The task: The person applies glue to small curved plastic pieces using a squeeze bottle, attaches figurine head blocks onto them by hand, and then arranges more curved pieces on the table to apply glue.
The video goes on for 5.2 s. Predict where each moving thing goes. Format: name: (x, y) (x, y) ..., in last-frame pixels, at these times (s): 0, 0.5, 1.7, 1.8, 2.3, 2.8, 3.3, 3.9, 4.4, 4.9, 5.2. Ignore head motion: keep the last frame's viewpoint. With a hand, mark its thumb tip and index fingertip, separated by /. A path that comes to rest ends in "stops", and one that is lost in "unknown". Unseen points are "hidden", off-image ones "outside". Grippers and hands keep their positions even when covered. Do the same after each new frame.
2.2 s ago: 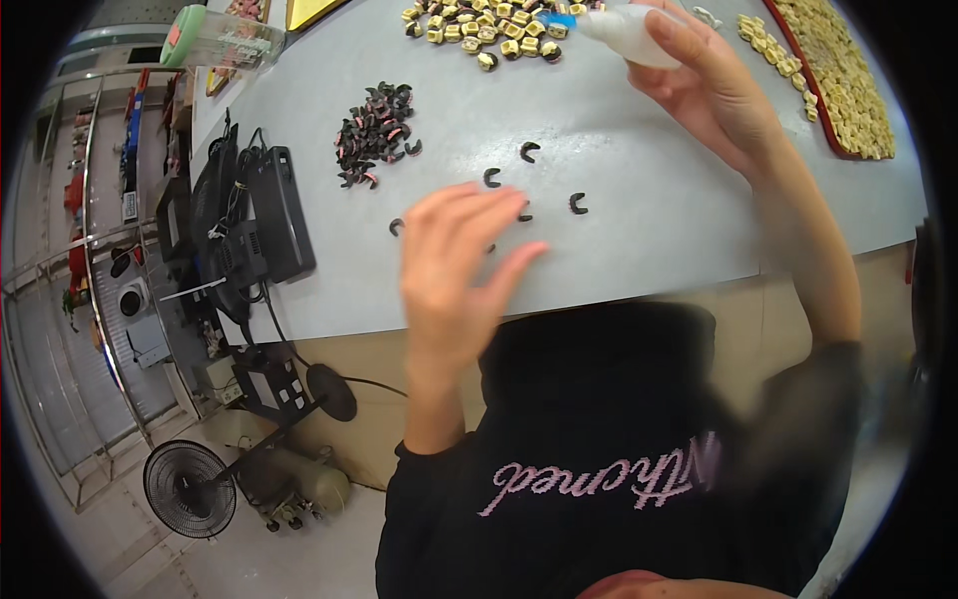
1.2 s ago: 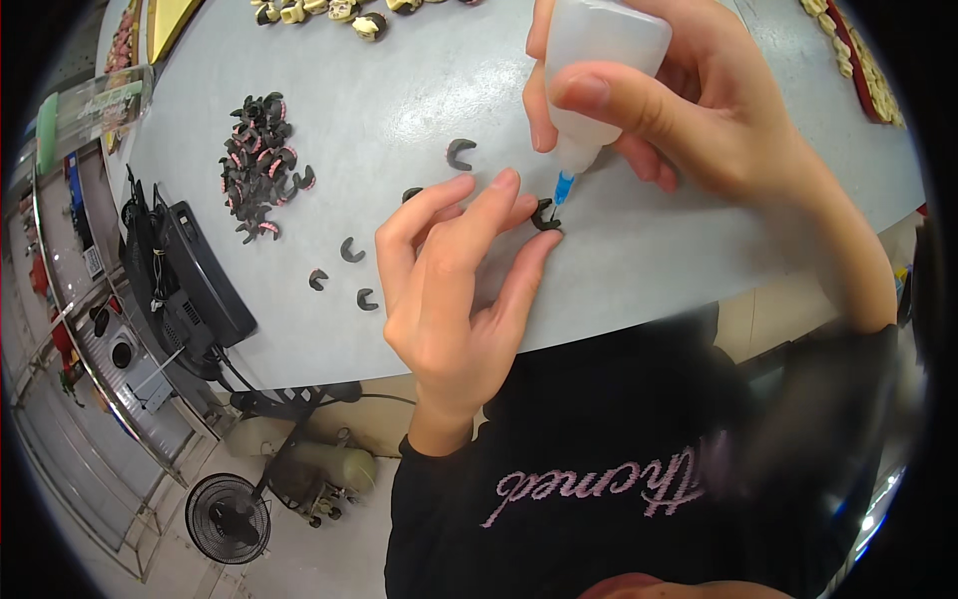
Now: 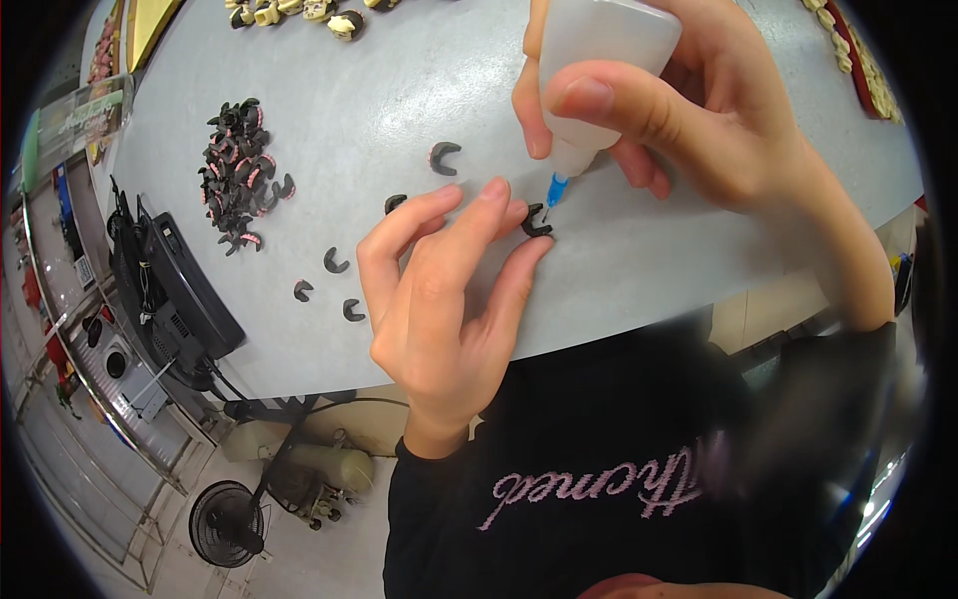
glue squeeze bottle with blue needle tip: (599, 72) (601, 68) (601, 47) (601, 40) (593, 4) outside outside (569, 20) (580, 11) (576, 1) outside
black curved plastic piece: (445, 157) (445, 157) (445, 157) (445, 157) (445, 157) (468, 160) (478, 158) (469, 169) (471, 165) stops
right hand: (561, 133)/(554, 60) (610, 62)/(586, 15) outside outside outside outside outside (533, 29)/outside (537, 20)/outside (537, 9)/outside outside

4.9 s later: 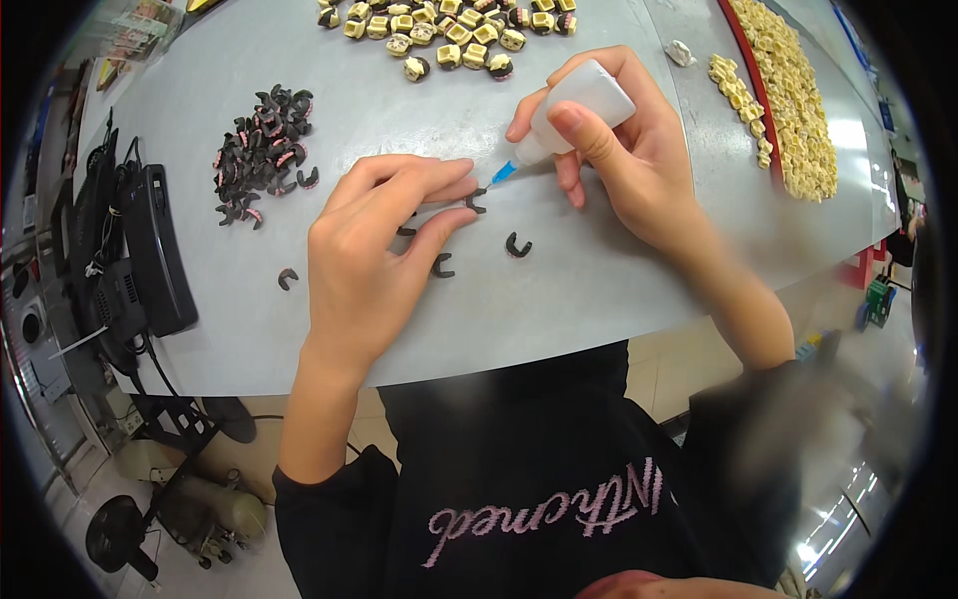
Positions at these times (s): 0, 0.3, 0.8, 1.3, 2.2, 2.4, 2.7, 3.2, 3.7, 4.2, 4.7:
glue squeeze bottle with blue needle tip: (578, 108) (585, 104) (577, 119) (538, 168) (545, 166) (541, 169) (543, 166) (561, 140) (545, 83) (475, 102) (476, 108)
left hand: (458, 215)/(463, 164) (459, 214)/(464, 166) (431, 285)/(415, 236) (438, 274)/(427, 239) (435, 273)/(427, 238) (437, 272)/(429, 237) (438, 274)/(427, 238) (435, 273)/(424, 234) (397, 232)/(396, 192) stops
right hand: (555, 108)/(553, 86) (564, 97)/(558, 82) (584, 86)/(538, 84) (510, 188)/(507, 147) (510, 186)/(516, 148) (509, 185)/(515, 147) (511, 181)/(520, 146) (530, 151)/(535, 121) (547, 57)/(532, 62) (442, 125)/(455, 91) (440, 133)/(454, 96)

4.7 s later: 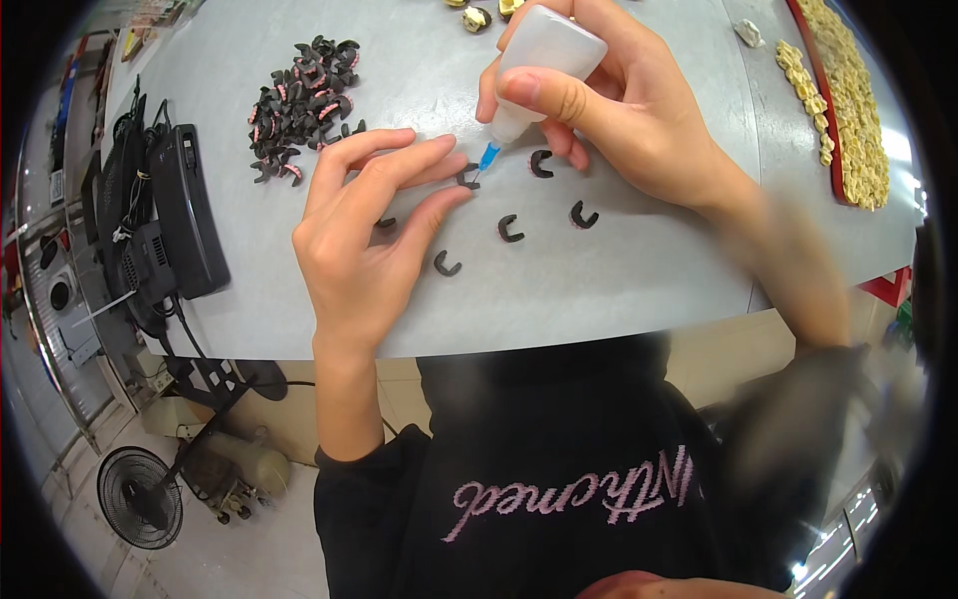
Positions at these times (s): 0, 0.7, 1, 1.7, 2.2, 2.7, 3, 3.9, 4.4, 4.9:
glue squeeze bottle with blue needle tip: (546, 63) (559, 52) (560, 51) (591, 58) (580, 173) (562, 197) (564, 195) (570, 182) (598, 108) (584, 123)
black curved plastic piece: (446, 264) (446, 264) (446, 264) (446, 260) (511, 281) stops
black curved plastic piece: hidden hidden hidden hidden (385, 263) (385, 263) (385, 263) (385, 263) (385, 263) (481, 252)
left hand: (452, 187)/(448, 144) (453, 187)/(450, 140) (454, 187)/(450, 141) (450, 274)/(426, 241) (501, 292)/(476, 249) (505, 294)/(474, 248) (506, 293)/(478, 247) (505, 289)/(468, 241) (399, 275)/(367, 243) (458, 267)/(433, 221)
right hand: (508, 85)/(520, 49) (518, 70)/(523, 16) (521, 54)/(536, 26) (568, 40)/(565, 28) (533, 213)/(532, 144) (523, 261)/(520, 194) (522, 260)/(519, 196) (543, 241)/(541, 162) (573, 107)/(569, 65) (554, 130)/(554, 85)

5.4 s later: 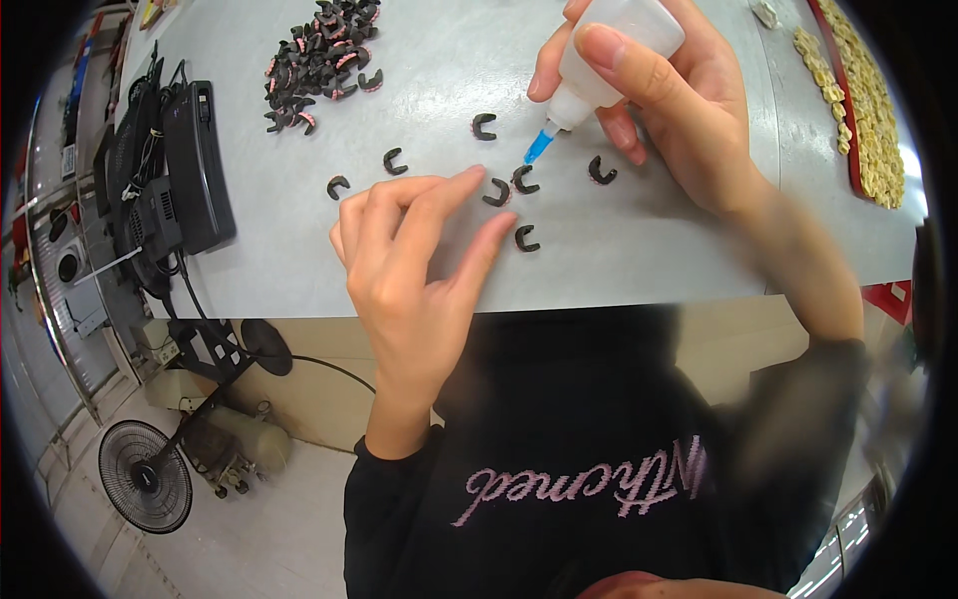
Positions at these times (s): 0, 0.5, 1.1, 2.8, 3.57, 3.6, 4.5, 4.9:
glue squeeze bottle with blue needle tip: (617, 45) (616, 46) (563, 71) (551, 73) (591, 31) (591, 32) (554, 49) (559, 42)
black curved plastic piece: (497, 193) (470, 196) (481, 201) stops
black curved plastic piece: (394, 162) (394, 162) (394, 162) (394, 162) (390, 156) (396, 156) (471, 162) (472, 161)
left hand: (498, 220)/(479, 182) (471, 221)/(452, 170) (473, 217)/(447, 157) (475, 217)/(449, 158) (398, 173)/(389, 138) (401, 172)/(393, 136) (462, 178)/(454, 116) unknown
right hand: (590, 26)/(589, 9) (589, 21)/(590, 14) (586, 220)/(605, 135) (562, 212)/(573, 124) (561, 21)/(576, 17) (560, 21)/(575, 18) (541, 159)/(559, 67) (571, 147)/(589, 62)

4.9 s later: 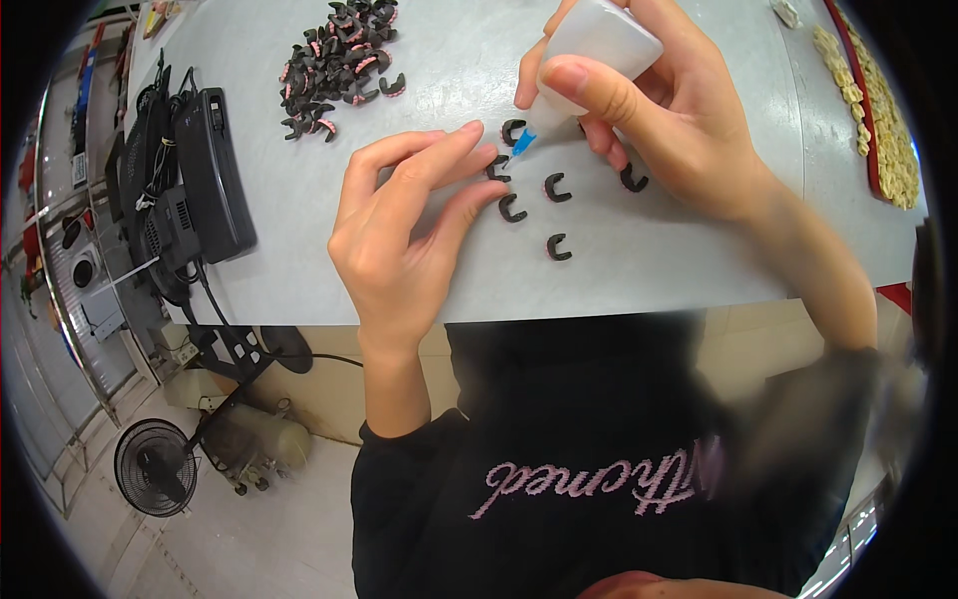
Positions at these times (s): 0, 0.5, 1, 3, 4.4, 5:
glue squeeze bottle with blue needle tip: (594, 54) (596, 57) (628, 34) (579, 188) (758, 71) (737, 73)
right hand: (606, 162)/(625, 76) (619, 156)/(629, 62) (596, 10)/(611, 8) (543, 248)/(539, 163) (714, 83)/(739, 39) (824, 74)/(842, 79)

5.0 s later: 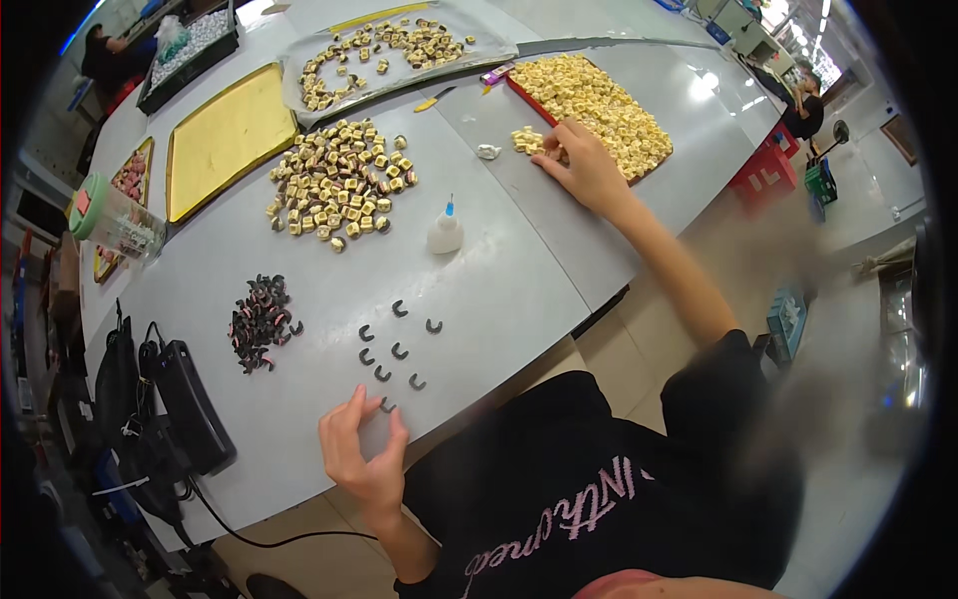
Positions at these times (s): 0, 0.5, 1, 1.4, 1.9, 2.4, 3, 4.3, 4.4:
black curved plastic piece: (416, 382) (416, 382) (416, 382) (416, 382) (416, 382) (416, 382) (416, 382) (457, 397) (470, 396)
black curved plastic piece: (386, 406) (380, 427) (488, 388) (503, 396) (549, 274) (526, 389) hidden (491, 284) (491, 284)
cream figurine head block: hidden (539, 153) (509, 378) (509, 396) (553, 277) (532, 392) (524, 426) (496, 286) (496, 286)
cream figurine head block: hidden hidden hidden hidden hidden hidden hidden (513, 335) (488, 387)
left hand: (389, 417)/(361, 387) (383, 434)/(349, 417) (499, 394)/(467, 374) (507, 407)/(485, 392) (475, 398)/(456, 386) (509, 408)/(511, 388) (518, 424)/(505, 410) (456, 404)/(409, 382) (472, 405)/(422, 378)
right hand: (536, 159)/(549, 148) (545, 162)/(542, 158) (513, 378)/(512, 343) (509, 397)/(483, 370) (565, 278)/(534, 263) (538, 399)/(498, 332) (530, 439)/(492, 379) (525, 339)/(524, 317) (498, 396)/(495, 373)

